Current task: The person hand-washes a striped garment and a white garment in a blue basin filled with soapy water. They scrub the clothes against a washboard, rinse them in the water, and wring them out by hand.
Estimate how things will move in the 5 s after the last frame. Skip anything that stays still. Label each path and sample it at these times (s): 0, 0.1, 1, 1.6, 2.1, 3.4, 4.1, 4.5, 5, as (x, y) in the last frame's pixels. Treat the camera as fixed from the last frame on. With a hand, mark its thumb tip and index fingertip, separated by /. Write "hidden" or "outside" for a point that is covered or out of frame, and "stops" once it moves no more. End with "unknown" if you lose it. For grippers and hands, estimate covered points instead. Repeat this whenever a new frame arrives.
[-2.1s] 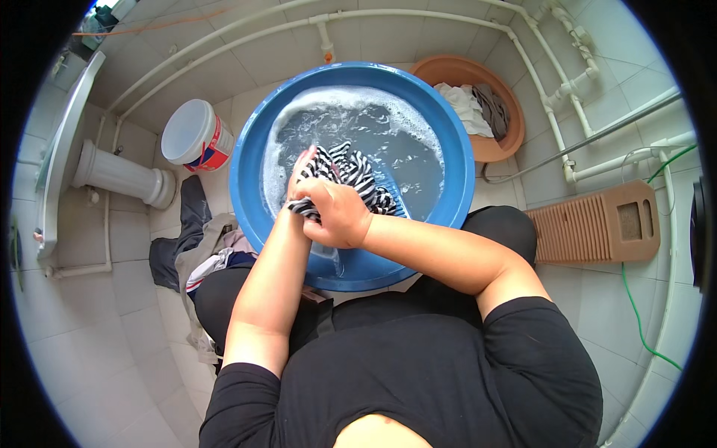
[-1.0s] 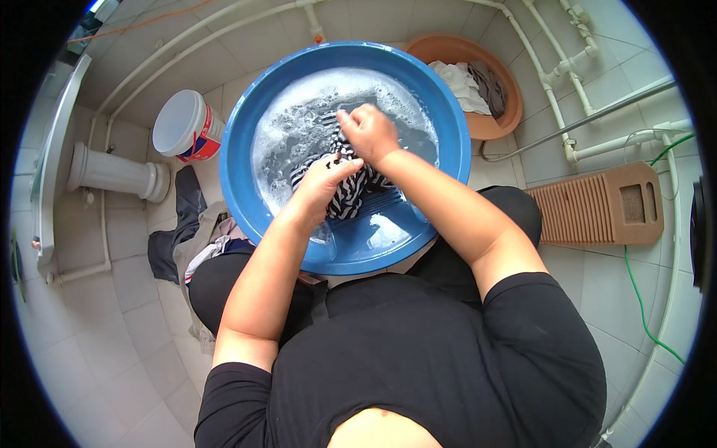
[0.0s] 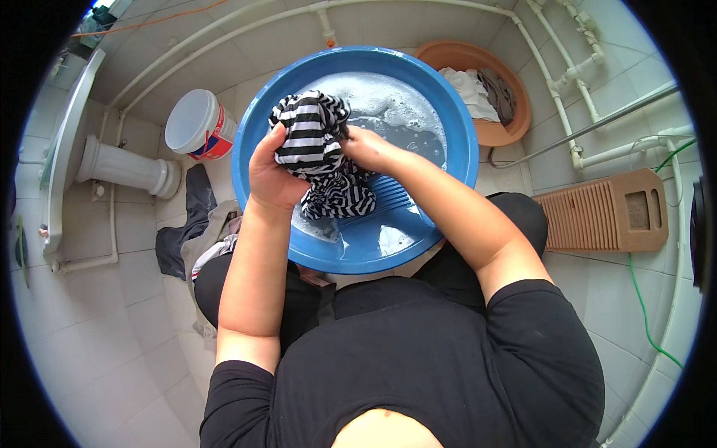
black-and-white striped garment: (324, 157) (318, 150) (347, 158) (342, 149) (345, 153) (320, 153) (359, 165) (347, 161) (356, 173)
left hand: (266, 127)/(302, 107) (244, 123)/(282, 98) (329, 156)/(319, 148) (297, 135)/(327, 141) (313, 141)/(331, 149) (240, 130)/(260, 119) (320, 148)/(326, 143) (310, 137)/(327, 136) (320, 144)/(329, 146)
right hand: (332, 144)/(329, 137) (343, 114)/(338, 119) (380, 136)/(385, 118) (312, 178)/(306, 165) (310, 183)/(326, 185) (365, 120)/(357, 122) (381, 131)/(389, 122) (314, 197)/(310, 183) (327, 157)/(335, 161)

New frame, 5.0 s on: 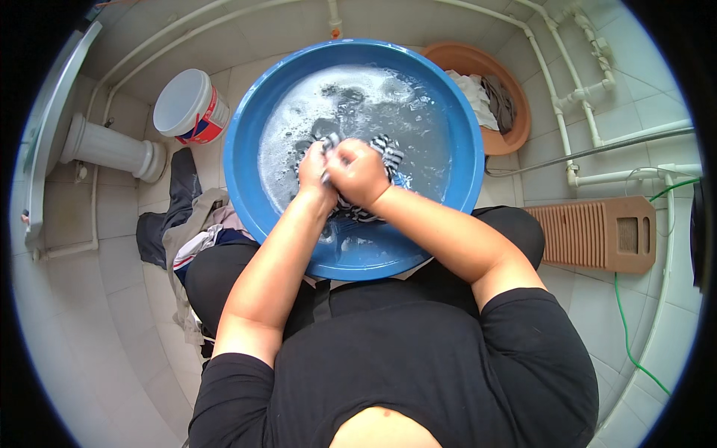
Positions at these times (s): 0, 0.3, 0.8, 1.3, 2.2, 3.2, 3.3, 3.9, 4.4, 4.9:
black-and-white striped garment: (356, 177) (343, 160) (366, 168) (360, 179) (367, 173) (360, 168) (360, 168) (350, 183) (347, 180) (347, 156)
left hand: (320, 142)/(329, 145) (297, 124)/(319, 119) (320, 135)/(343, 138) (308, 136)/(332, 135) (367, 179)/(350, 157) (330, 150)/(339, 147) (331, 150)/(339, 146) (331, 140)/(337, 140) (328, 144)/(343, 149) (306, 124)/(334, 118)
right hand: (328, 158)/(335, 162) (360, 116)/(362, 122) (389, 123)/(400, 120) (323, 168)/(322, 152) (348, 120)/(360, 135) (387, 131)/(398, 127) (386, 129)/(395, 121) (339, 150)/(347, 149) (336, 154)/(337, 152) (364, 127)/(355, 139)

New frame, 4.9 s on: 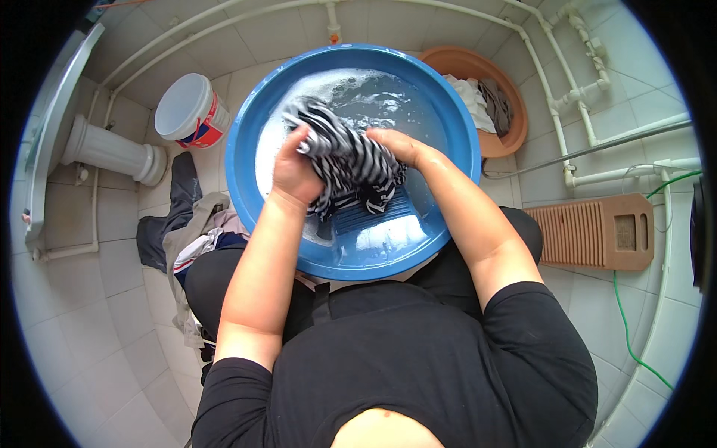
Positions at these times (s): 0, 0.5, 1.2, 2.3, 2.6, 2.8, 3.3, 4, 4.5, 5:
black-and-white striped garment: (346, 159) (356, 168) (347, 184) (341, 188) (342, 193) (342, 192) (355, 169) (344, 170) (342, 195) (351, 189)
left hand: (305, 127)/(333, 121) (326, 144)/(327, 143) (341, 151)/(359, 150) (316, 135)/(328, 140) (331, 149)/(347, 147) (329, 147)/(347, 147) (322, 138)/(326, 139) (318, 138)/(341, 142) (329, 147)/(345, 149) (343, 157)/(357, 160)
right hand: (363, 130)/(353, 142) (385, 142)/(392, 151) (341, 136)/(357, 146) (333, 161)/(327, 144) (332, 166)/(340, 162) (332, 156)/(340, 159) (382, 126)/(399, 118) (306, 208)/(313, 197) (338, 151)/(347, 160) (362, 125)/(372, 131)

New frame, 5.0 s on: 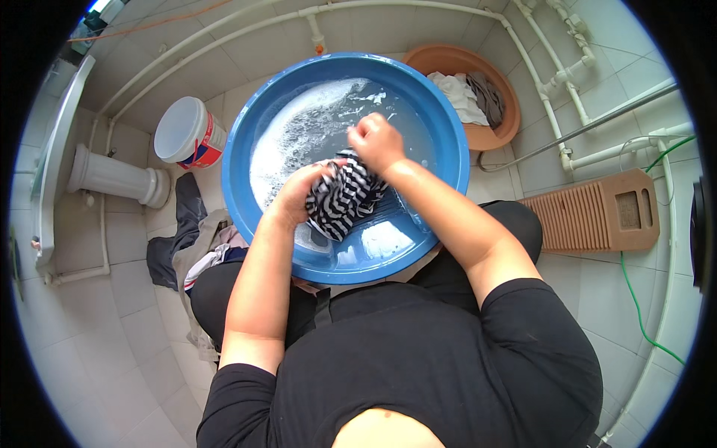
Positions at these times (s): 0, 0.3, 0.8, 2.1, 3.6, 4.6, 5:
black-and-white striped garment: (343, 194) (346, 196) (311, 170) (332, 189) (324, 195) (326, 191) (333, 190)
left hand: (331, 164)/(346, 165) (350, 191)/(337, 173) (249, 140)/(272, 123) (326, 152)/(330, 147) (313, 148)/(330, 156) (308, 147)/(321, 144) (324, 148)/(339, 151)
right hand: (347, 131)/(358, 136) (319, 150)/(324, 157) (347, 143)/(336, 153) (337, 144)/(344, 150) (317, 172)/(326, 171) (315, 188)/(312, 168) (334, 153)/(341, 154)

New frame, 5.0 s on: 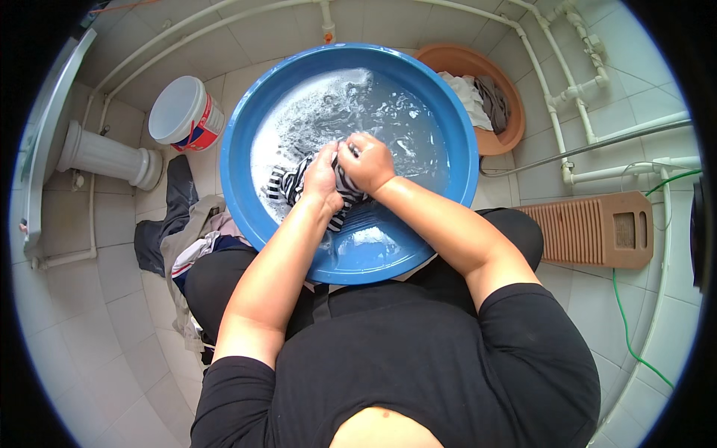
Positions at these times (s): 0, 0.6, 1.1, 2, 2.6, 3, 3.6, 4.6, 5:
black-and-white striped garment: (335, 186) (345, 170) (334, 168) (346, 163) (322, 185) (330, 191) (342, 171) (326, 186) (346, 170)
left hand: (328, 140)/(342, 145) (318, 148)/(322, 139) (311, 147)/(324, 138) (317, 127)/(329, 122) (305, 133)/(326, 140) (321, 147)/(336, 149) (314, 149)/(319, 144) (319, 143)/(342, 148) (319, 149)/(319, 144)
right hand: (340, 147)/(346, 149) (369, 147)/(382, 125) (302, 206)/(309, 196) (370, 103)/(379, 106) (323, 176)/(312, 162) (329, 155)/(338, 156) (376, 141)/(390, 144) (322, 167)/(331, 166) (374, 145)/(383, 142)

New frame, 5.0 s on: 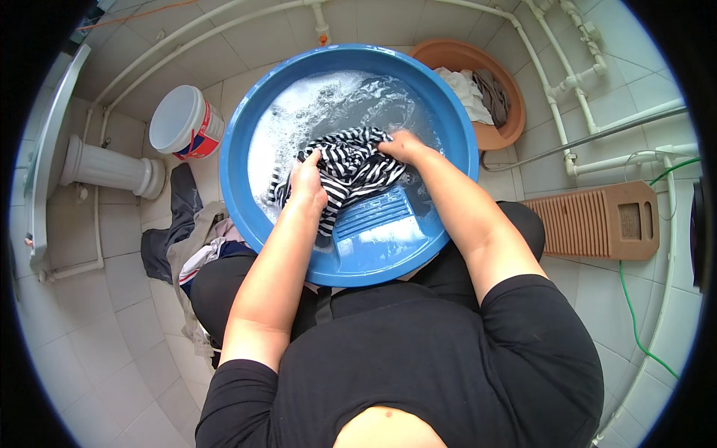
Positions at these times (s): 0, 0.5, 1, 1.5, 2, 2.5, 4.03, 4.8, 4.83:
black-and-white striped garment: (347, 170) (331, 174) (335, 188) (344, 168) (338, 188) (348, 169) (344, 171) (314, 188) (321, 181)
left hand: (320, 150)/(320, 146) (313, 143)/(326, 144) (325, 147)/(342, 153) (323, 148)/(316, 143) (324, 144)/(340, 146) (316, 140)/(339, 140) (311, 150)/(314, 147) (324, 152)/(335, 161) (323, 152)/(333, 161)
right hand: (374, 144)/(384, 141) (302, 210)/(307, 200) (333, 148)/(341, 146) (366, 141)/(377, 129) (332, 156)/(338, 159) (366, 117)/(376, 114) (370, 145)/(384, 138) (318, 174)/(335, 179) (316, 181)/(332, 185)

